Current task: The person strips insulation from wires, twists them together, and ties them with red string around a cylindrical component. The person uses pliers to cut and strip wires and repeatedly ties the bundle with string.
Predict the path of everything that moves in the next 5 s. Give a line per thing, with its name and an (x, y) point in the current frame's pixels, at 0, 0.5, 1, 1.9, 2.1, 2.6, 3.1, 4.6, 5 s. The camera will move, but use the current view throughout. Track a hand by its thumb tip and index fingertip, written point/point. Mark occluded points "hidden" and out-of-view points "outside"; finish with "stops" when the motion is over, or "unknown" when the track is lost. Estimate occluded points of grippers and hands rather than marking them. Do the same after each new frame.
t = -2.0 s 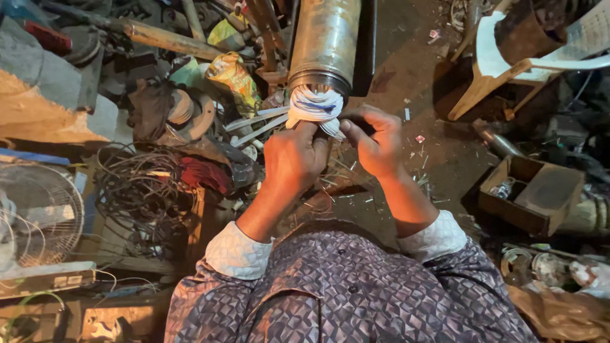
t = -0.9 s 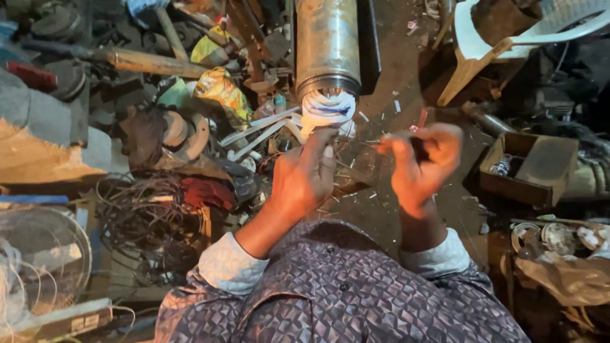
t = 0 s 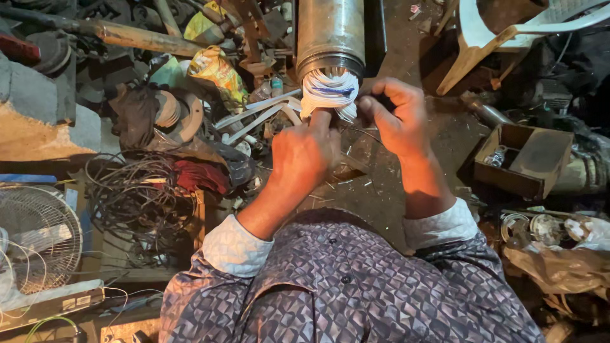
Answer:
thin red string: (361, 130) (346, 137) (335, 140) (345, 126) (344, 128) (350, 122) (352, 120) (322, 124) (341, 121)
left hand: (332, 129)/(323, 124) (327, 155)/(327, 161) (314, 137)/(327, 113) (341, 121)/(337, 113) (339, 123)/(338, 114) (339, 152)/(349, 129) (341, 147)/(349, 126) (313, 130)/(313, 117) (327, 143)/(336, 123)
right hand: (365, 102)/(368, 103) (336, 142)/(337, 133) (342, 150)/(335, 141) (353, 129)/(358, 124) (356, 134)/(355, 128) (356, 131)/(358, 107) (360, 130)/(359, 122) (322, 137)/(326, 129) (354, 127)/(350, 122)

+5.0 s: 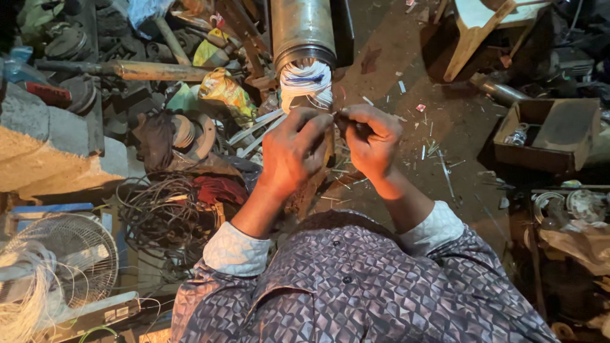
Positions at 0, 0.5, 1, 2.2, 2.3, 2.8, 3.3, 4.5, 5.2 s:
thin red string: (335, 113) (338, 107) (343, 124) hidden hidden hidden (354, 125) (320, 99) (326, 102)
left hand: (324, 136)/(329, 115) (331, 126)/(332, 106) (336, 124)/(334, 105) (268, 139)/(284, 147) (298, 138)/(300, 143) (278, 144)/(267, 135) (324, 128)/(317, 121) (328, 117)/(322, 108) (328, 117)/(323, 113)
right hand: (350, 118)/(345, 114) (346, 115)/(347, 105) (358, 117)/(360, 98) (366, 97)/(365, 98) (356, 99)/(356, 98) (380, 86)/(374, 86) (385, 110)/(385, 108) (332, 98)/(330, 94) (344, 97)/(341, 101)

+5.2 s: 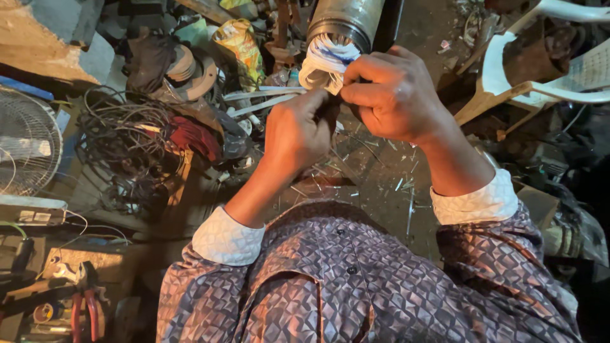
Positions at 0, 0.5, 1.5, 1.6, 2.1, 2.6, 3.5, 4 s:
thin red string: (336, 93) (348, 101) (345, 93) (350, 101) (350, 103) hidden hidden hidden
left hand: (331, 110)/(329, 104) (339, 114)/(343, 111) (338, 117)/(337, 107) (340, 111)/(340, 107) (338, 117)/(337, 116) (335, 125)/(341, 123) (430, 132)/(424, 102) (157, 248)/(144, 252)
right hand: (355, 96)/(351, 98) (361, 113)/(358, 100) (351, 105)/(355, 94) (358, 104)/(365, 93) (365, 97)/(371, 98) (379, 89)/(377, 86) (219, 234)/(210, 225) (382, 133)/(381, 127)

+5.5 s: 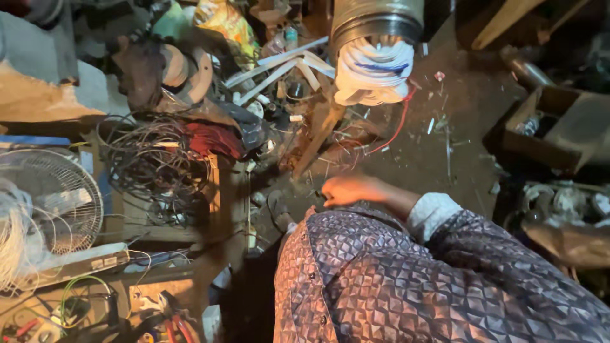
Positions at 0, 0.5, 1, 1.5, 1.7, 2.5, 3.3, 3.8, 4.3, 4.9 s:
thin red string: (397, 127) (397, 127) (386, 103) (382, 109) (381, 115) (422, 141) (391, 141) (360, 142) (408, 83) (425, 85)
long dark metal scissors: hidden (255, 250) (420, 156) (405, 144) (413, 145) hidden outside hidden hidden hidden
left hand: (194, 318)/(189, 326) (298, 196)/(287, 206) (390, 130)/(357, 98) (370, 122)/(367, 115) (373, 122)/(371, 113) (288, 100)/(276, 90) outside (348, 154)/(349, 148) (363, 82)/(333, 0) (360, 84)/(349, 2)
right hand: (322, 208)/(330, 199) (326, 210)/(313, 191) (441, 209)/(427, 181) (434, 189)/(420, 169) (430, 189)/(430, 172) (443, 151)/(423, 142) (451, 197)/(439, 188) (364, 171)/(371, 145) (398, 90)/(430, 63) (406, 75)/(426, 36)

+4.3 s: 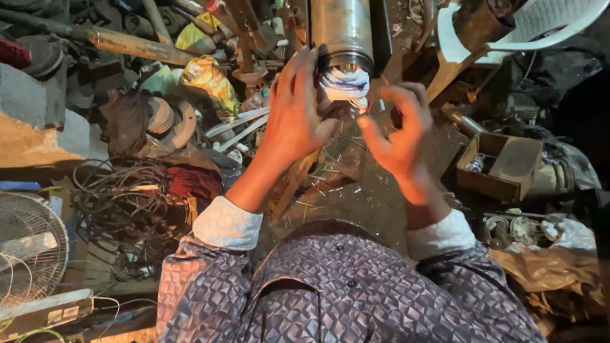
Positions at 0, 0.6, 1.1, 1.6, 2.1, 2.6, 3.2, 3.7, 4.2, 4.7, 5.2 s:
thin red string: (370, 107) (385, 115) (383, 102) (381, 87) (378, 69) (382, 65) (361, 80) (358, 76) (374, 56) (369, 59) (363, 105)
left hand: (334, 113)/(308, 50) (332, 114)/(320, 52) (329, 117)/(348, 76) (326, 124)/(335, 73) (368, 142)/(347, 99) (377, 139)/(365, 108) (360, 131)/(348, 120) (364, 106)/(368, 113) (358, 123)/(348, 105) (373, 91)/(377, 93) (360, 131)/(363, 133)
right hand: (363, 116)/(384, 94) (368, 107)/(379, 76) (366, 105)/(374, 75) (359, 107)/(368, 78) (395, 61)/(396, 61) (399, 57)/(395, 57) (373, 74)/(367, 71) (364, 71)/(365, 65) (386, 51)/(383, 45) (373, 62)/(376, 48) (364, 108)/(365, 105)

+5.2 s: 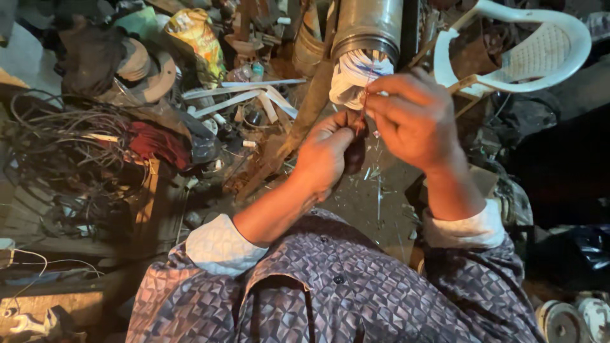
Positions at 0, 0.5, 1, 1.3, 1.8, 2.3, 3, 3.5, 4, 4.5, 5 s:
thin red string: (365, 103) (392, 97) (395, 62) (391, 63) (377, 65) (370, 61) (353, 86) (362, 80) (369, 101) (367, 86) (356, 79)
left hand: (357, 129)/(359, 131) (359, 117)/(351, 91) (348, 93)/(345, 61) (351, 93)/(346, 58) (348, 102)/(334, 63) (362, 102)/(368, 85) (349, 109)/(345, 96) (356, 33)/(347, 21) (354, 114)/(371, 82) (347, 77)/(340, 74) (358, 80)/(345, 83)
right hand: (370, 105)/(372, 102) (401, 99)/(411, 98) (422, 66)/(417, 59) (414, 61)/(407, 61) (399, 65)/(392, 63) (391, 60)/(386, 52) (356, 111)/(362, 102) (338, 114)/(340, 114) (359, 113)/(368, 112) (359, 112)/(366, 109) (352, 99)/(360, 94)

